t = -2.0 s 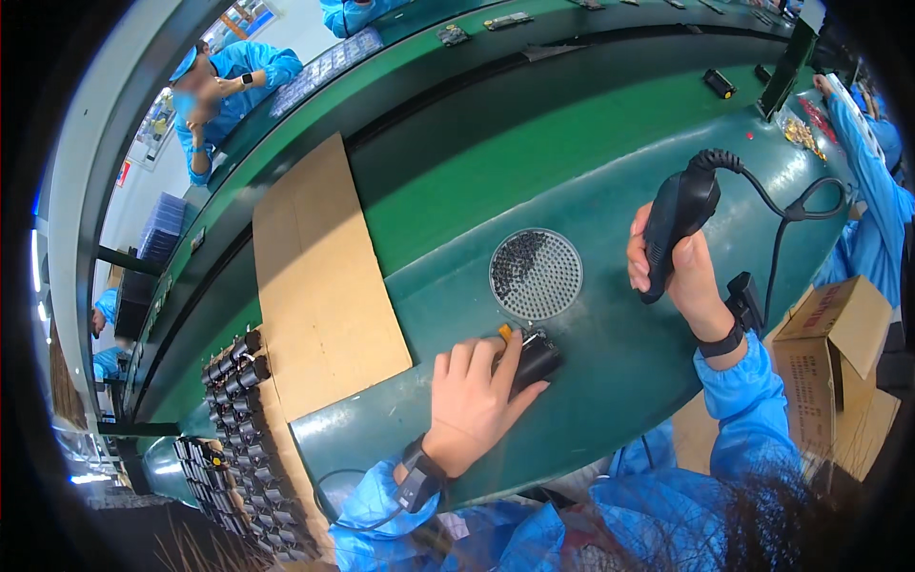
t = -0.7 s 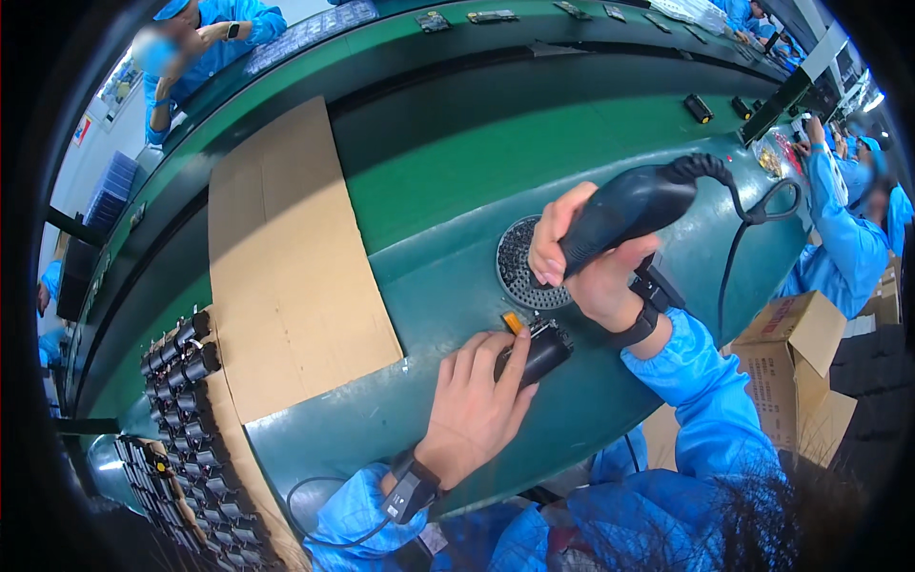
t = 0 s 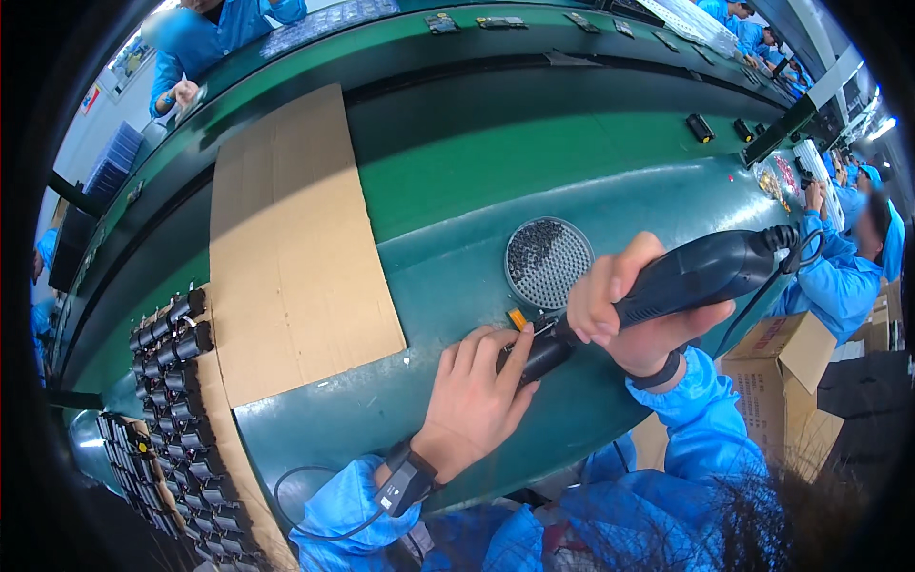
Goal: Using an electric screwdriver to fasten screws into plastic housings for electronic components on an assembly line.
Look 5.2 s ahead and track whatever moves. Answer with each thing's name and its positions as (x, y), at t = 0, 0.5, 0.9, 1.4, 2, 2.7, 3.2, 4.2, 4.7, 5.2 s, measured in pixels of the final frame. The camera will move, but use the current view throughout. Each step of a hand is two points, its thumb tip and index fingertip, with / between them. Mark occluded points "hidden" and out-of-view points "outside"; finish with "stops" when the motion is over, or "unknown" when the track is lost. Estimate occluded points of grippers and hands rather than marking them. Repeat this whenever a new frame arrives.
black electric screwdriver: (679, 282) (659, 285) (651, 300) (645, 268) (624, 218) (639, 217) (662, 314) (623, 302) (670, 246) (708, 239)
black plastic housing with ribbon cable: (539, 353) (540, 352) (539, 353) (544, 349) (547, 344) (546, 344) (547, 343) (532, 350) (473, 326) (375, 392)
left hand: (530, 385)/(529, 329) (531, 385)/(529, 333) (532, 386)/(528, 335) (533, 384)/(529, 331) (533, 384)/(531, 329) (531, 382)/(520, 326) (534, 381)/(512, 320) (533, 385)/(518, 324) (489, 379)/(491, 323) (413, 437)/(389, 395)
right hand: (746, 311)/(627, 287) (729, 324)/(599, 285) (559, 342)/(580, 316) (560, 310)/(575, 299) (560, 223)/(578, 219) (573, 222)/(588, 215) (589, 349)/(599, 317) (524, 340)/(547, 338) (618, 272)/(609, 265) (696, 218)/(691, 227)

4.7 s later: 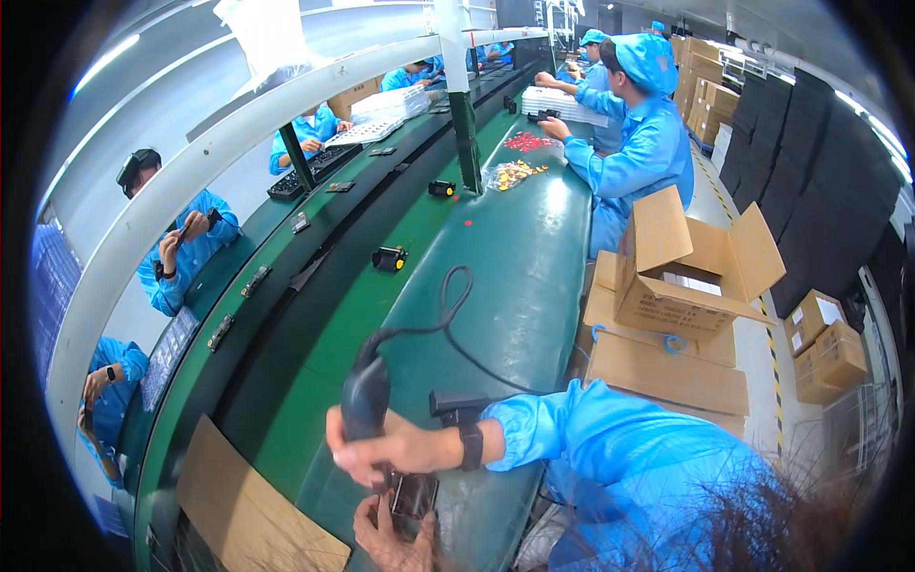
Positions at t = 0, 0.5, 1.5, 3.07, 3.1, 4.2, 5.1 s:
black electric screwdriver: (366, 405) (413, 347) (410, 349) (410, 345) (412, 345) (432, 321) (415, 320)
black plastic housing with ribbon cable: (412, 500) outside outside hidden hidden outside hidden
left hand: (439, 527)/(395, 499) outside outside outside outside unknown
right hand: (338, 459)/(344, 452) (391, 348)/(399, 351) (391, 346)/(398, 352) (390, 347)/(397, 352) (392, 346)/(398, 351) (421, 299)/(429, 305) (395, 324)/(398, 320)

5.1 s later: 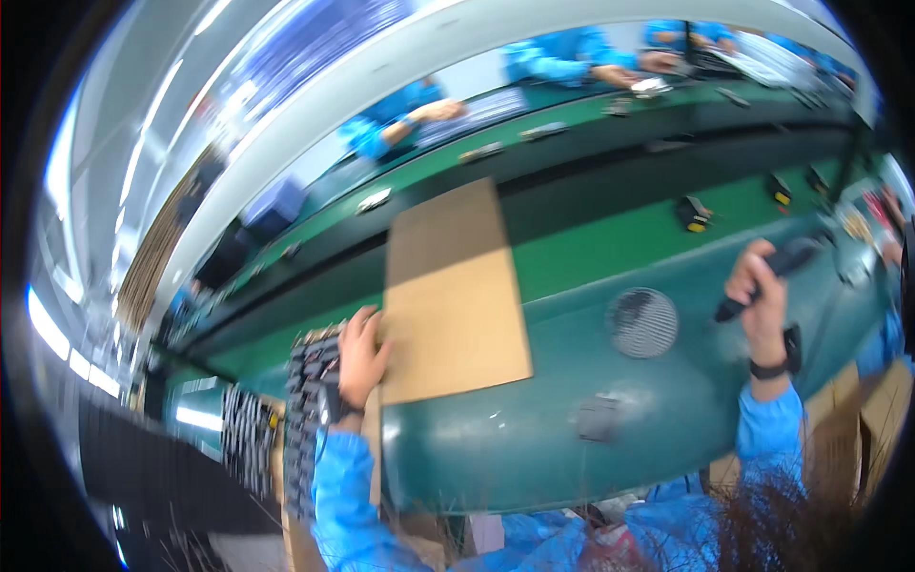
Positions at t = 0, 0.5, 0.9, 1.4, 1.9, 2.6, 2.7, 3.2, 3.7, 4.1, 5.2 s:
black electric screwdriver: (768, 272) (734, 249) (756, 244) (779, 261) (786, 272) (783, 259) (782, 260) (780, 259) (794, 288) (795, 286) (759, 265)
left hand: (390, 341)/(380, 314) (543, 376)/(545, 354) (529, 366)/(529, 351) (534, 365)/(532, 346) (551, 317)/(545, 301) (603, 496)/(609, 486) (602, 499)/(608, 489) (623, 497)/(631, 487) (649, 472)/(660, 462) (659, 470)/(672, 460) (660, 498)/(676, 483)
right hand: (754, 259)/(755, 257) (706, 267)/(713, 274) (730, 257)/(734, 264) (756, 255)/(758, 264) (767, 260)/(765, 268) (765, 247)/(763, 257) (763, 250)/(761, 259) (766, 244)/(764, 252) (777, 273)/(777, 277) (776, 277)/(775, 279) (742, 262)/(732, 265)

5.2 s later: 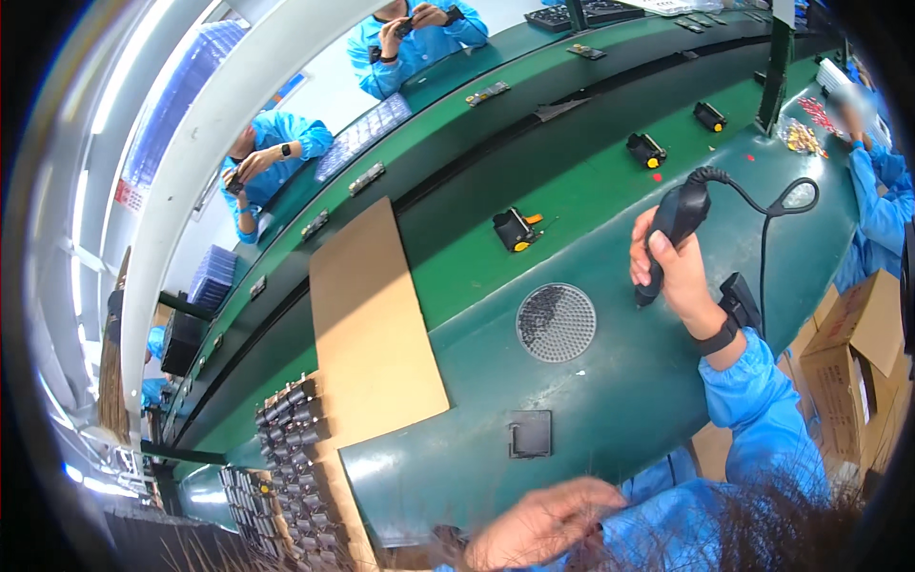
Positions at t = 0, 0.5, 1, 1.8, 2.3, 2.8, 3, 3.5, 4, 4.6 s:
black electric screwdriver: (672, 229) (668, 230) (681, 225) (679, 231) (675, 234) (676, 235) (691, 233) (588, 254) (577, 252) (570, 262)
black plastic housing with ribbon cable: (515, 229) (515, 229) (485, 313) (558, 439) (518, 429) (539, 431) (540, 409) (550, 397) stops
left hand: (599, 512)/(616, 493) (473, 251)/(500, 212) (490, 334)/(483, 284) (565, 458)/(553, 413) (538, 444)/(510, 408) (549, 450)/(518, 402) (549, 432)/(532, 376) (563, 423)/(545, 381) stops
right hand: (647, 232)/(639, 237) (641, 234)/(635, 238) (660, 220)/(648, 230) (653, 231)/(644, 234) (648, 238)/(641, 237) (645, 240)/(639, 238) (684, 224)/(657, 228) (639, 265)/(558, 263) (617, 256)/(557, 260) (600, 284)/(550, 272)

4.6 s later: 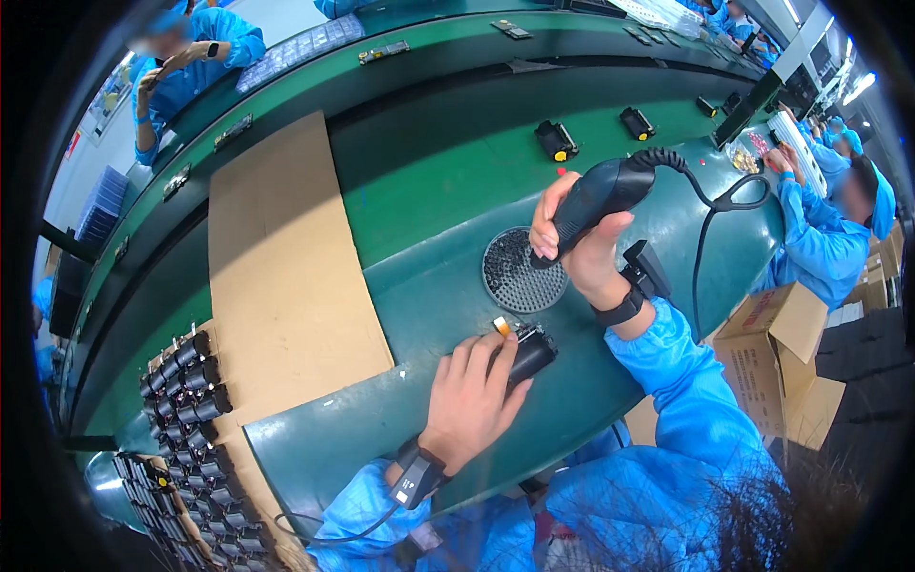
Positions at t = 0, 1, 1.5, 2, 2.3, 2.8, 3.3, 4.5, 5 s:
black electric screwdriver: (593, 202) (630, 292) (617, 295) (638, 258) (621, 200) (600, 200) (633, 203) (585, 324) (608, 297)
right hand: (641, 227)/(551, 212) (707, 326)/(579, 297) (553, 329)/(561, 310) (578, 281)/(580, 272) (578, 195)/(583, 199) (557, 194)/(565, 200) (596, 195)/(594, 196) (504, 360)/(523, 345) (549, 327)/(551, 317)

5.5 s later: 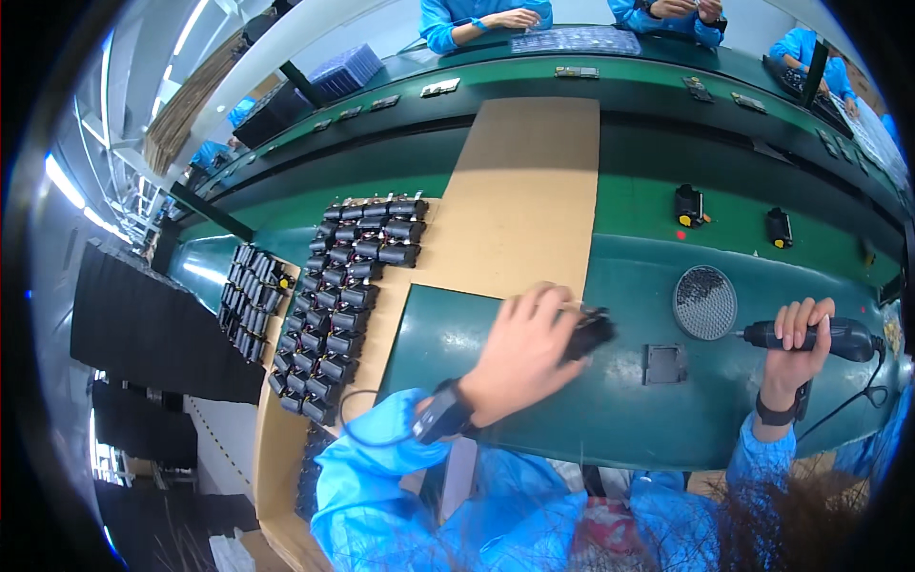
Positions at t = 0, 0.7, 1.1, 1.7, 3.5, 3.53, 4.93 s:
black electric screwdriver: (812, 337) (813, 335) (811, 335) (815, 341) (828, 332) stops
black plastic housing with ribbon cable: (586, 333) (419, 299) (389, 291) (394, 283) stops
black plastic housing with ribbon cable: (689, 206) (689, 206) (689, 206) (689, 206) (689, 206) (689, 206) (720, 361)
left hand: (580, 363)/(587, 315) (433, 322)/(401, 257) (399, 296)/(373, 247) (394, 289)/(383, 259) (620, 228)/(604, 178) (620, 226)/(603, 176) (667, 396)/(689, 352)

